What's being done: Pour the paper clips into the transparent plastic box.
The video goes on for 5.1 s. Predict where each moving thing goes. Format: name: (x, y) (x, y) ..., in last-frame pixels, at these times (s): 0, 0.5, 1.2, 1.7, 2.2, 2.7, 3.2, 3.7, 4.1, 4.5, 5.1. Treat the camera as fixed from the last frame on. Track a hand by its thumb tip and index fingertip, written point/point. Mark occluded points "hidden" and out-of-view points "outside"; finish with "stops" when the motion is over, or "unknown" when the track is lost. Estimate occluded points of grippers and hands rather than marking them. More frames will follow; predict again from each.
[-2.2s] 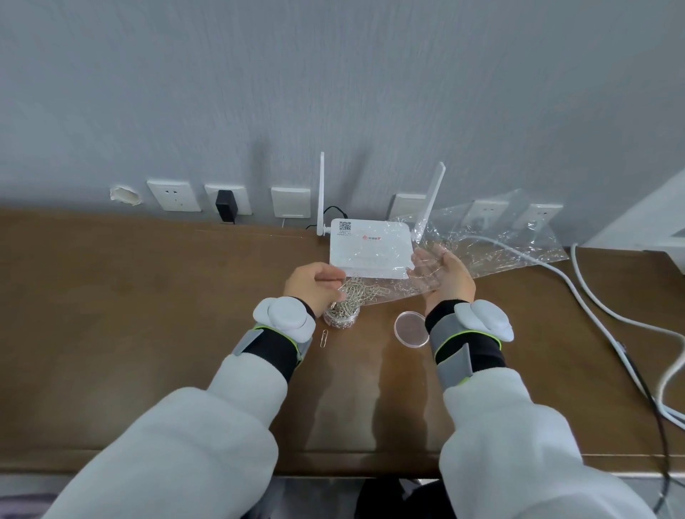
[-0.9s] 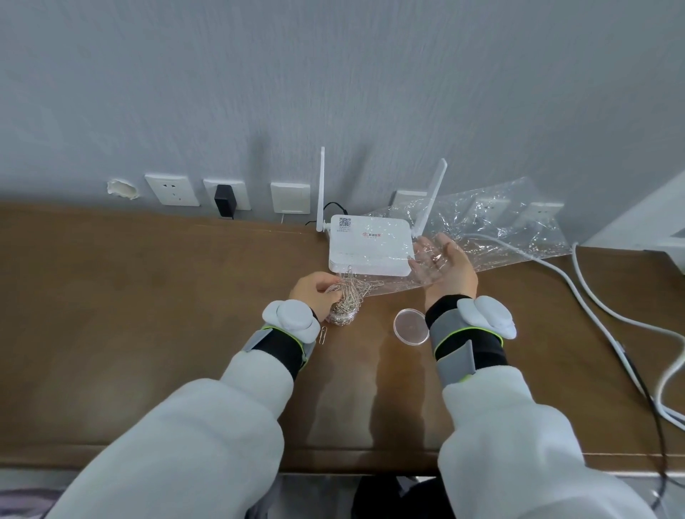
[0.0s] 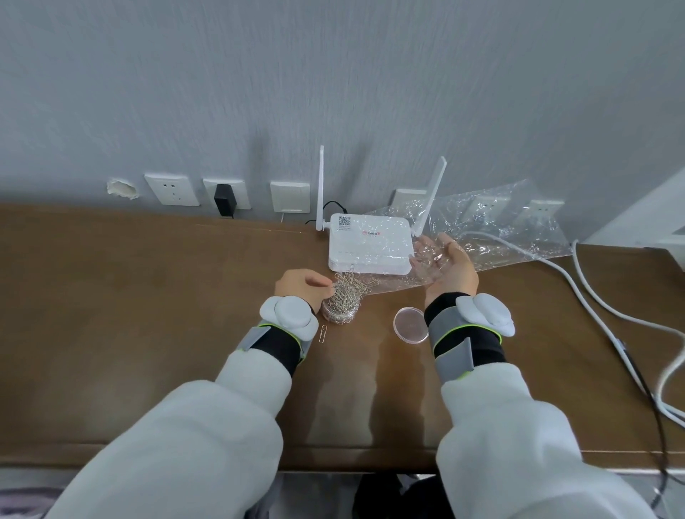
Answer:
left hand: (333, 288)/(334, 284) (355, 303)/(338, 277) (363, 305)/(342, 275) (354, 304)/(344, 275) (349, 304)/(343, 277) (341, 309)/(339, 287) (339, 307)/(336, 288) (344, 288)/(339, 278) (336, 291)/(339, 277) (347, 277)/(344, 281) (339, 290)/(337, 283)

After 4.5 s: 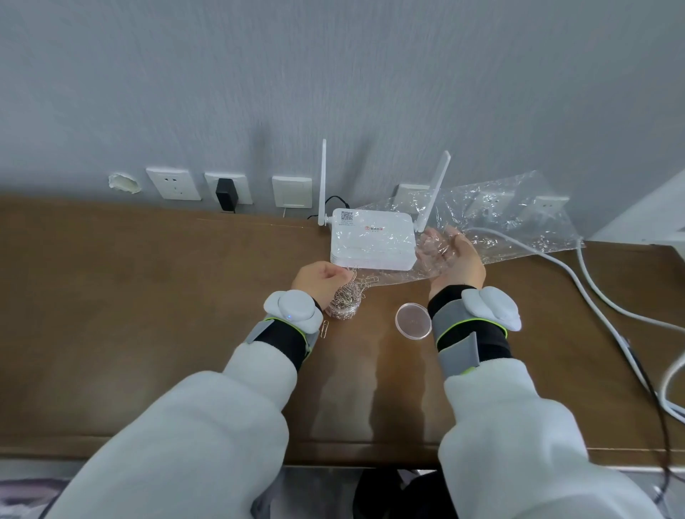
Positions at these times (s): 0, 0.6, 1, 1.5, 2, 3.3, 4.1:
left hand: (349, 272)/(346, 276) (341, 285)/(339, 279) (335, 282)/(335, 279) (342, 278)/(344, 277) (333, 284)/(344, 272) (352, 272)/(352, 273) (342, 277)/(345, 276)

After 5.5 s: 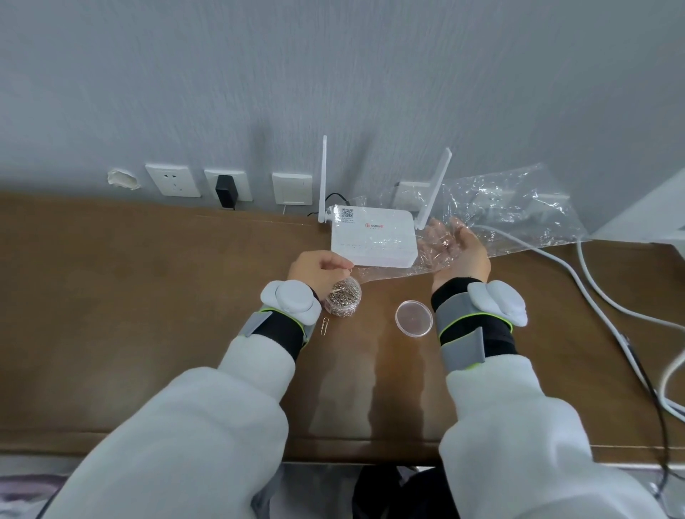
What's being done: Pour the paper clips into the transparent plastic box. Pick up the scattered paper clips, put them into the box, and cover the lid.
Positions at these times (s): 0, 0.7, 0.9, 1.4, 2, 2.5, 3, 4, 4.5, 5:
clear plastic bag: (463, 223) (470, 220) (469, 220) (441, 214) (400, 204) (338, 211) (312, 262) (232, 294) (228, 310) (220, 304)
left hand: (346, 273)/(353, 267) (340, 276)/(346, 268) (342, 279)/(342, 267) (343, 247)/(346, 242) (314, 215)/(312, 215) (287, 219)/(301, 218) (267, 218)/(284, 221) (191, 276)/(200, 272) (184, 293)/(190, 296) (302, 294)/(314, 261)
right hand: (451, 231)/(447, 223) (465, 232)/(458, 223) (465, 231)/(458, 222) (450, 218)/(439, 209) (452, 250)/(452, 227) (427, 268)/(429, 248) (385, 238)/(385, 248) (275, 296)/(271, 298) (284, 305)/(272, 309) (349, 310)/(357, 320)

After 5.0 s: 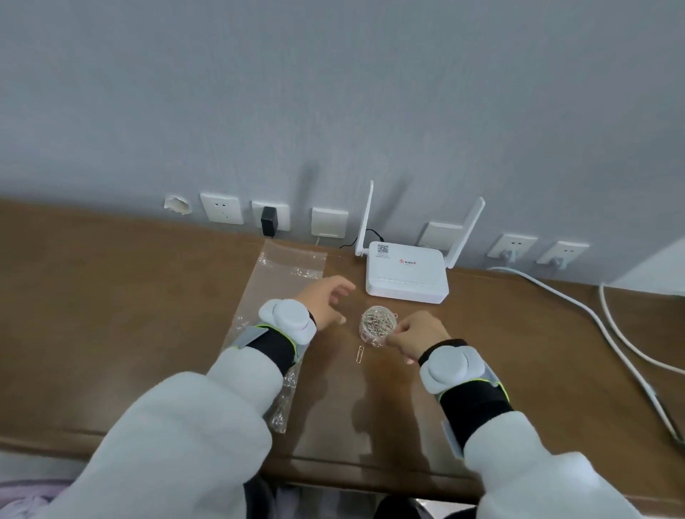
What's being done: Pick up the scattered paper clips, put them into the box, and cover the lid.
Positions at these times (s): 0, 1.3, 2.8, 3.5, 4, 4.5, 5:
round transparent plastic box: (378, 325) (344, 313) (360, 333) stops
bunch of silver paper clips: (378, 323) (345, 311) (360, 331) stops
left hand: (342, 321)/(353, 291) (348, 334)/(348, 296) (352, 322)/(346, 323) (347, 319)/(341, 314) (351, 328)/(345, 316) (354, 319)/(345, 316) (339, 324)/(339, 312)
right hand: (385, 340)/(393, 349) (356, 359)/(366, 351) (373, 329)/(381, 332) (370, 316)/(369, 314) (364, 320)/(369, 317) (360, 321)/(372, 317) (364, 315)/(370, 318)

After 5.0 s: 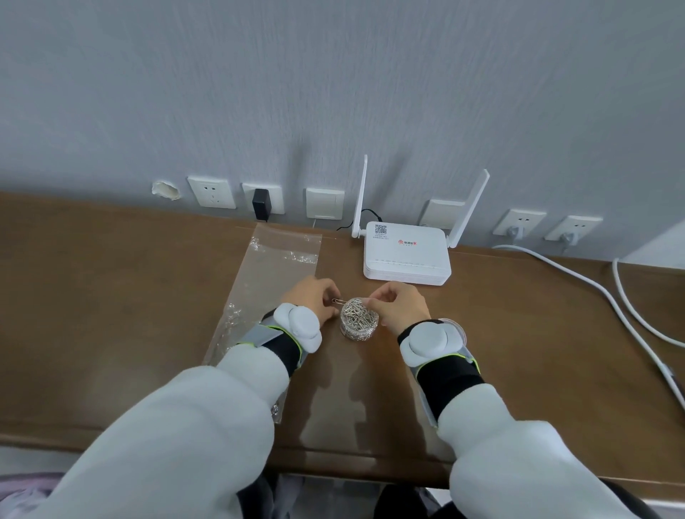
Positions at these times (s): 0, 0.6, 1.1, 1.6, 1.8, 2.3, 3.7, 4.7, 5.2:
round clear lid: (449, 331) hidden hidden hidden hidden hidden (446, 341) (359, 304) (361, 313)
silver paper clip: (337, 302) (338, 308) (340, 288) (354, 303) hidden hidden hidden hidden hidden
left hand: (336, 310)/(337, 297) (338, 303)/(335, 303) (329, 288)/(327, 296) (346, 296)/(348, 304) (344, 294)/(340, 297) (344, 308)/(342, 305) (371, 318)/(364, 289) (361, 340)/(350, 300) (363, 340)/(350, 302)
right hand: (363, 301)/(369, 303) (372, 294)/(369, 296) (367, 299)/(366, 304) (388, 306)/(384, 310) (382, 311)/(383, 316) (374, 318)/(384, 322) (428, 341)/(468, 324) (347, 318)/(362, 293) (357, 335)/(352, 288)

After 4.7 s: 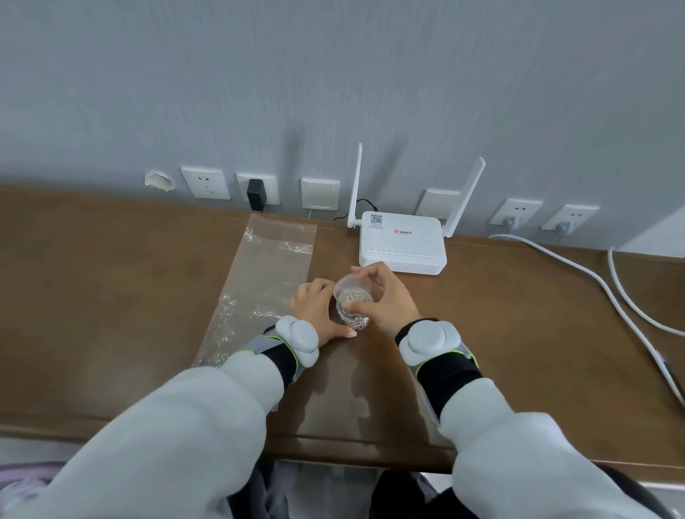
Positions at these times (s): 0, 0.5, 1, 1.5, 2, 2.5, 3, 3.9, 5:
round transparent plastic box: (352, 308) (355, 305) (368, 283) (358, 255) (364, 264) (363, 259) (372, 252) (368, 259) (333, 248)
round clear lid: (354, 292) (357, 301) (371, 276) (361, 244) (371, 248) (368, 248) (378, 239) (374, 245) (335, 239)
bunch of silver paper clips: (353, 306) (356, 304) (368, 282) (356, 257) (363, 271) (362, 261) (371, 256) (369, 264) (333, 250)
left hand: (357, 328)/(346, 289) (359, 329)/(347, 291) (365, 312)/(360, 274) (338, 230)/(378, 253) (353, 233)/(379, 258) (345, 227)/(379, 261) (351, 219)/(389, 242) (351, 223)/(385, 260) (333, 239)/(336, 245)
right hand: (343, 307)/(358, 282) (353, 323)/(348, 277) (362, 297)/(365, 261) (353, 262)/(362, 226) (350, 240)/(389, 248) (353, 262)/(370, 240) (357, 233)/(390, 236) (362, 235)/(370, 237) (357, 251)/(354, 243)

